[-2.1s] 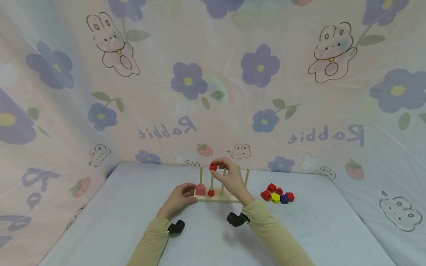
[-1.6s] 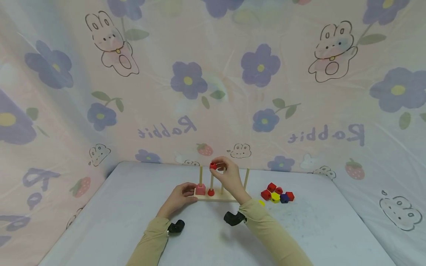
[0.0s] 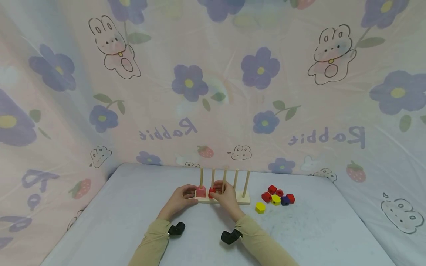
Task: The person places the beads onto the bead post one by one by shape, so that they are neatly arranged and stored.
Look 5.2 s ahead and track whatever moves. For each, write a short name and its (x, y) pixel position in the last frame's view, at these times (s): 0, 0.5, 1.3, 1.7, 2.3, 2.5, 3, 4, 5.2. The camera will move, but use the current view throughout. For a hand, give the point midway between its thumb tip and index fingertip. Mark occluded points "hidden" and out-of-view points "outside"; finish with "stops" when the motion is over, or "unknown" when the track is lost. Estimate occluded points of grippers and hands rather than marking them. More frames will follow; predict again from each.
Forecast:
right hand: (214, 190) (218, 192) (246, 200) (270, 191) (282, 188) (282, 187) (282, 191) (283, 195) (282, 190)

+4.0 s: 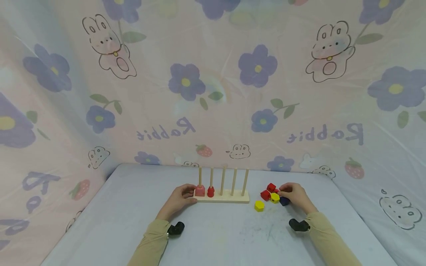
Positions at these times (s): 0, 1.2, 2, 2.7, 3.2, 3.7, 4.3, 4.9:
small red bead: (278, 190) (278, 188) (269, 167) (232, 159) (215, 164) (211, 168) (212, 169) (212, 172)
right hand: (282, 193) (281, 188) (271, 167) (234, 160) (217, 164) (212, 167) (213, 169) (214, 173)

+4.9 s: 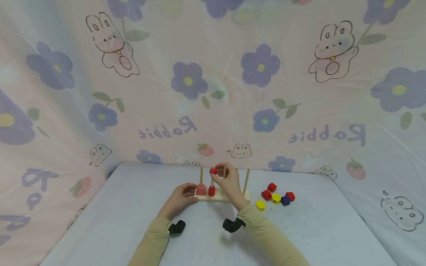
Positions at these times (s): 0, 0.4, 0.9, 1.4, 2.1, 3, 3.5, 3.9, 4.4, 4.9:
small red bead: (213, 171) (213, 180) (212, 185) stops
right hand: (215, 172) (215, 181) (214, 186) (214, 186) (224, 193) (258, 200) (262, 207) (260, 208) (260, 211) (256, 212)

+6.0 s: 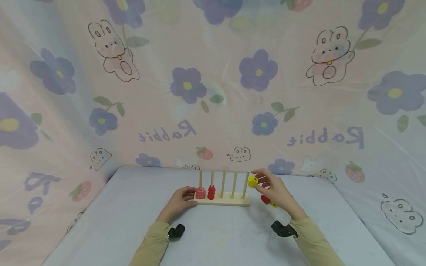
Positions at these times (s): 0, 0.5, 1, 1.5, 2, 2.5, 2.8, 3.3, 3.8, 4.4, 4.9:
yellow hexagonal bead: (253, 182) (239, 166) (227, 166) (224, 169) (224, 173) (224, 176) (223, 182) (222, 194) stops
right hand: (255, 181) (243, 167) (229, 166) (226, 168) (227, 172) (227, 176) (227, 182) (226, 194) (231, 194) (250, 200) (276, 202)

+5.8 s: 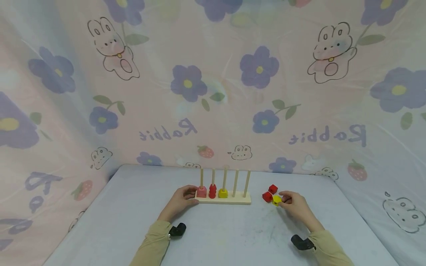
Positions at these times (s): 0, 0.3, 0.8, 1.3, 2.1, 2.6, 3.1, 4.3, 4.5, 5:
yellow hexagonal bead: (277, 199) (276, 199) (276, 200) (275, 204) (276, 195) (273, 179) (259, 161) (227, 165) (226, 165) (226, 169)
right hand: (282, 201) (282, 201) (281, 203) (280, 204) (281, 197) (276, 180) (262, 161) (230, 165) stops

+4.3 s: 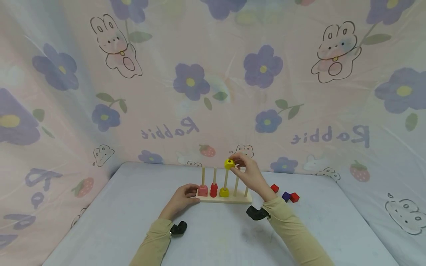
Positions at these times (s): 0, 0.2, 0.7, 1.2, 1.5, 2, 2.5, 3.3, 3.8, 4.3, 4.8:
yellow hexagonal bead: (229, 164) (228, 164) (228, 169) (226, 176) (226, 183) (225, 188) stops
red cube bead: (268, 197) (268, 197) (268, 197) (268, 197) (268, 197) (268, 197) (268, 197) (268, 197) (266, 196) (265, 197) (264, 178)
right hand: (232, 164) (231, 165) (230, 167) (230, 175) (230, 182) (229, 186) (244, 193) (274, 193) (270, 196) (269, 197) (267, 178)

